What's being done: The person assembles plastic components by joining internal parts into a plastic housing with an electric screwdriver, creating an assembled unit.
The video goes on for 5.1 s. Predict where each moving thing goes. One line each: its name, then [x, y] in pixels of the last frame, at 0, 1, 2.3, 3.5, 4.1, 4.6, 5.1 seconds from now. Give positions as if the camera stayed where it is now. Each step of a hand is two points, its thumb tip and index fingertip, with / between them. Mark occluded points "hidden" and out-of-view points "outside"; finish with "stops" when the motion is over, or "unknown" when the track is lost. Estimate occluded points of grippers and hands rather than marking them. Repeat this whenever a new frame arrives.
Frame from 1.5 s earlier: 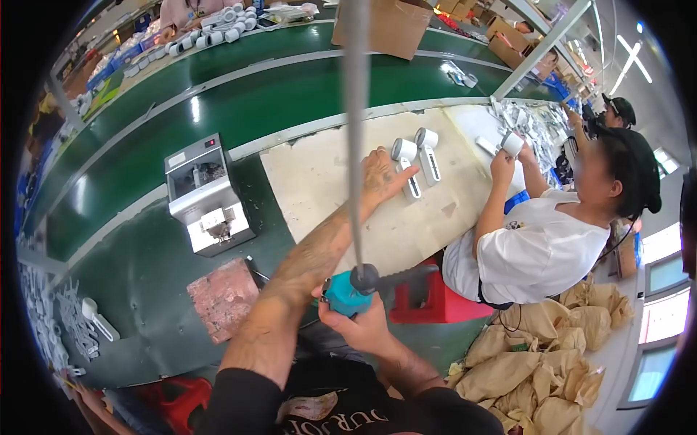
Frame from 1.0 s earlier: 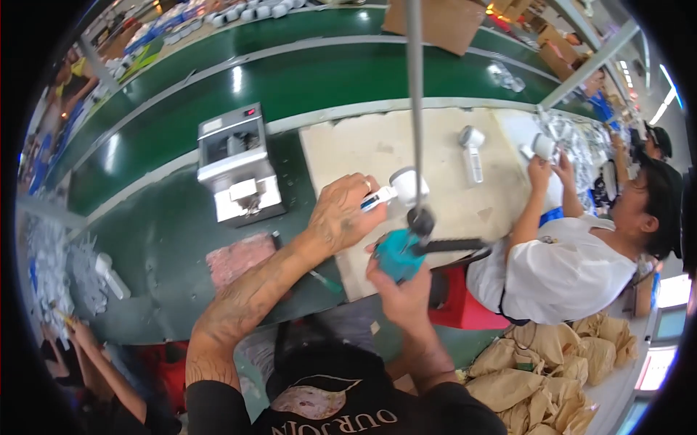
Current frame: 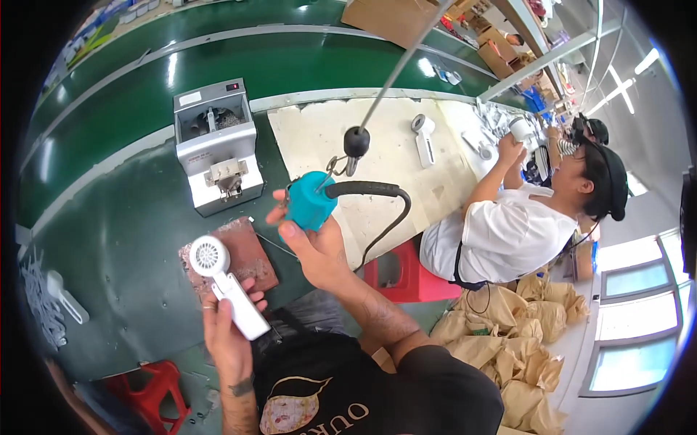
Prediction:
teal electric screwdriver: [309, 201] [268, 169] [268, 169] [268, 169] [268, 169] [277, 166] [363, 209]
white handheld fan: [227, 285] [255, 283] [257, 291] [226, 301] [219, 293] [231, 270] [257, 237]
white plastic fan handle cover: [242, 308] [300, 297] [286, 300] [251, 318] [242, 311] hidden hidden
left hand: [225, 299]/[227, 278] [242, 288]/[265, 265] [249, 297]/[265, 275] [217, 311]/[222, 274] [215, 301]/[221, 269] [230, 283]/[213, 263] [258, 248]/[245, 232]
right hand: [282, 227]/[281, 195] [289, 320]/[296, 261] [282, 313]/[271, 271] [274, 342]/[281, 315] [266, 331]/[270, 313] [258, 191]/[267, 153] [368, 210]/[341, 199]

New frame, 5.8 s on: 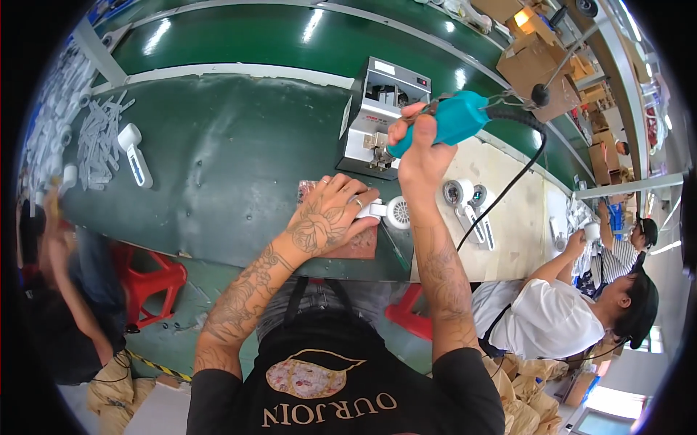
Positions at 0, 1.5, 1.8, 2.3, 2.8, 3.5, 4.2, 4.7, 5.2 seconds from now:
teal electric screwdriver: [444, 123] [454, 138] [441, 126] [447, 185] [441, 186] [488, 262] [478, 263] [505, 276] [506, 279]
white handheld fan: [376, 211] [373, 205] [374, 206] [371, 205] [369, 200] [159, 160] [160, 148] [133, 134] [147, 133]
left hand: [372, 222]/[375, 192] [364, 212]/[370, 189] [360, 207]/[371, 188] [360, 208]/[367, 190] [359, 205]/[367, 182] [158, 177]/[148, 168] [158, 164]/[148, 157] [131, 148]/[122, 145] [468, 240]/[472, 214]
right hand: [425, 112]/[407, 111] [430, 128]/[416, 123] [421, 118]/[406, 122] [429, 187]/[405, 171] [417, 190]/[402, 188] [489, 277]/[457, 243] [468, 275]/[446, 244] [480, 290]/[465, 256] [487, 291]/[468, 261]

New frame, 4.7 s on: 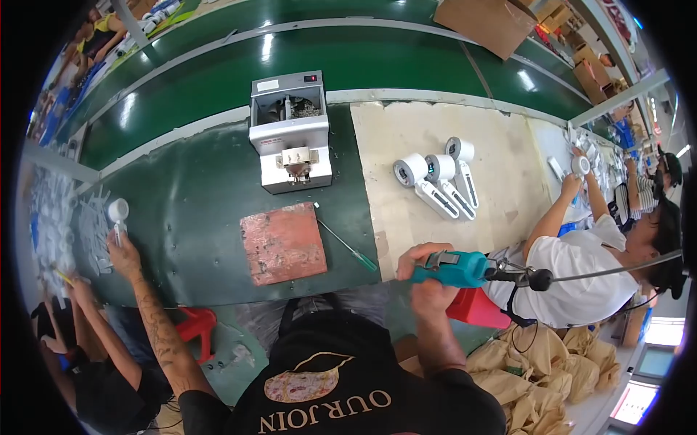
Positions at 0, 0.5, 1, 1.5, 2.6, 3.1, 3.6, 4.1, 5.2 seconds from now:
teal electric screwdriver: [451, 269] [456, 269] [436, 258] [386, 218] [332, 164] [323, 164] [325, 138] [326, 148] [346, 197]
white handheld fan: [423, 185] [422, 185] [352, 208] [311, 231] [296, 225] [295, 227] [293, 223] [292, 227] [291, 239]
left hand: [121, 232]/[114, 232] [436, 221]/[434, 190] [340, 238]/[347, 211] [311, 240]/[308, 224] [309, 235]/[304, 208] [310, 235]/[304, 208] [305, 232]/[301, 208] [299, 233]/[302, 212] [309, 246]/[305, 222]
right hand: [429, 288]/[415, 247] [438, 288]/[422, 251] [420, 279]/[402, 244] [374, 231]/[354, 205] [302, 181]/[302, 163] [297, 175]/[303, 177] [289, 145]/[294, 137] [296, 154]/[296, 151] [329, 205]/[325, 195]

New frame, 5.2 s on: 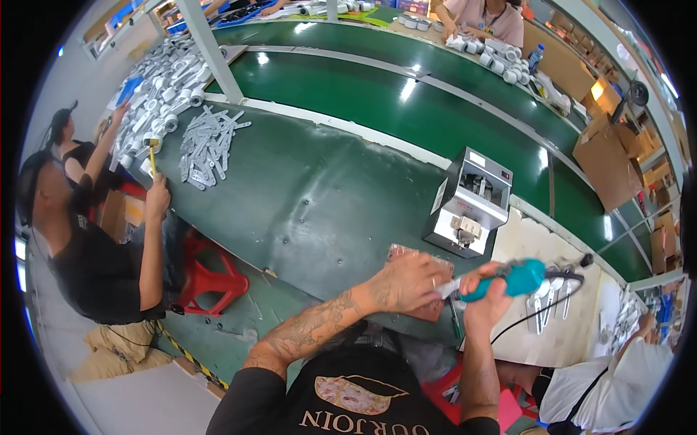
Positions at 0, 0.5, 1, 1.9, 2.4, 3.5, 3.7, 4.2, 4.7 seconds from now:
teal electric screwdriver: [506, 282] [507, 331] [512, 364] [540, 276] [513, 223] [507, 244] [524, 233] [515, 234] [507, 264]
white handheld fan: [449, 288] [231, 163] stops
white handheld fan: [541, 301] [541, 301] [537, 302] [453, 284] [450, 278] [448, 279] [451, 277] [450, 279] [446, 274]
left hand: [437, 297]/[446, 278] [299, 203]/[293, 183] [527, 328]/[536, 306] [444, 288]/[449, 273] [443, 289]/[449, 267] [444, 288]/[447, 266] [443, 286]/[447, 267] [441, 283]/[446, 268] [439, 278]/[445, 265]
right hand: [501, 282]/[485, 271] [482, 327]/[484, 315] [501, 371]/[491, 343] [529, 278]/[513, 249] [496, 218]/[487, 214] [493, 240]/[483, 239] [504, 223]/[497, 216] [497, 226]/[486, 225] [489, 263]/[479, 253]

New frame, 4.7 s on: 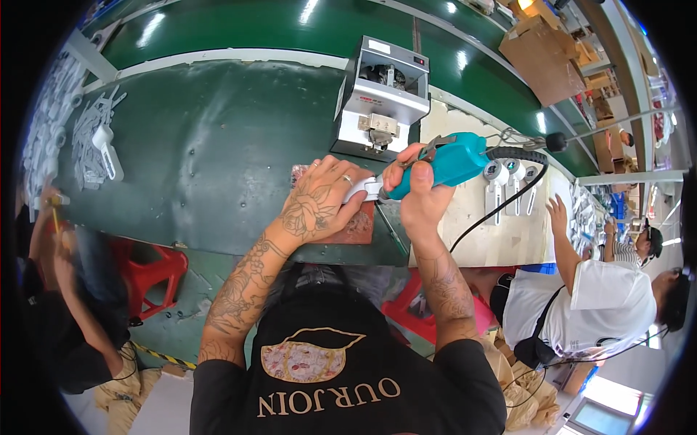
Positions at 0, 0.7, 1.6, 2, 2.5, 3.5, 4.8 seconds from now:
teal electric screwdriver: [442, 164] [484, 235] [458, 248] [434, 229] [457, 258] [475, 204] [471, 144]
white handheld fan: [369, 188] [373, 223] [162, 146] [141, 136] [144, 145] stops
white handheld fan: [494, 190] [494, 190] [494, 190] [494, 190] [499, 195] [376, 211] [377, 200]
left hand: [362, 195]/[366, 178] [360, 236]/[365, 213] [161, 164]/[147, 159] [138, 145]/[118, 140] [505, 211]/[485, 191] [367, 218]/[370, 197] [369, 204]/[369, 182]
right hand: [418, 167]/[404, 157] [491, 242]/[457, 213] [444, 259]/[427, 229] [412, 240]/[410, 222] [437, 266]/[433, 248] [467, 221]/[432, 177] [456, 140]/[432, 127]

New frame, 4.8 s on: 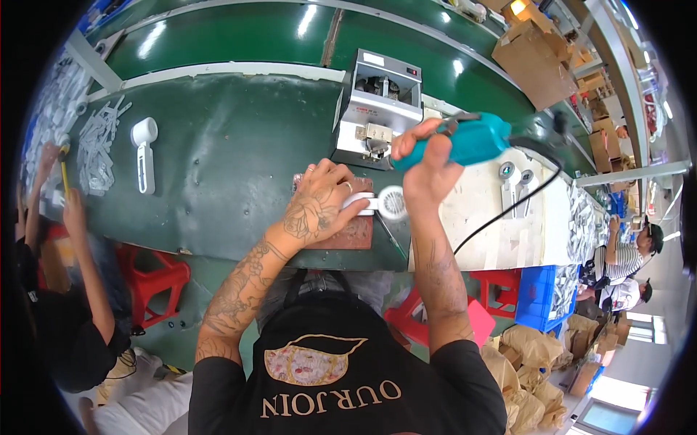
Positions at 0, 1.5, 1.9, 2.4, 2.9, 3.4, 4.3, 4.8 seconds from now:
teal electric screwdriver: [457, 142] [424, 147] [428, 119] [445, 164] [445, 187] [447, 185] [438, 186] [462, 239]
white handheld fan: [371, 203] [363, 197] [365, 199] [363, 199] [365, 199] [373, 199] [360, 211] [188, 142]
left hand: [364, 207]/[363, 187] [365, 212]/[362, 185] [356, 206]/[365, 185] [357, 204]/[366, 184] [354, 213]/[365, 185] [344, 216]/[366, 185] [361, 226]/[369, 192] [194, 174]/[181, 156]
right hand: [442, 139]/[420, 129] [402, 143]/[391, 146] [404, 113]/[398, 112] [422, 161]/[406, 148] [426, 192]/[404, 170] [421, 190]/[404, 166] [416, 186]/[401, 178] [439, 242]/[430, 219]

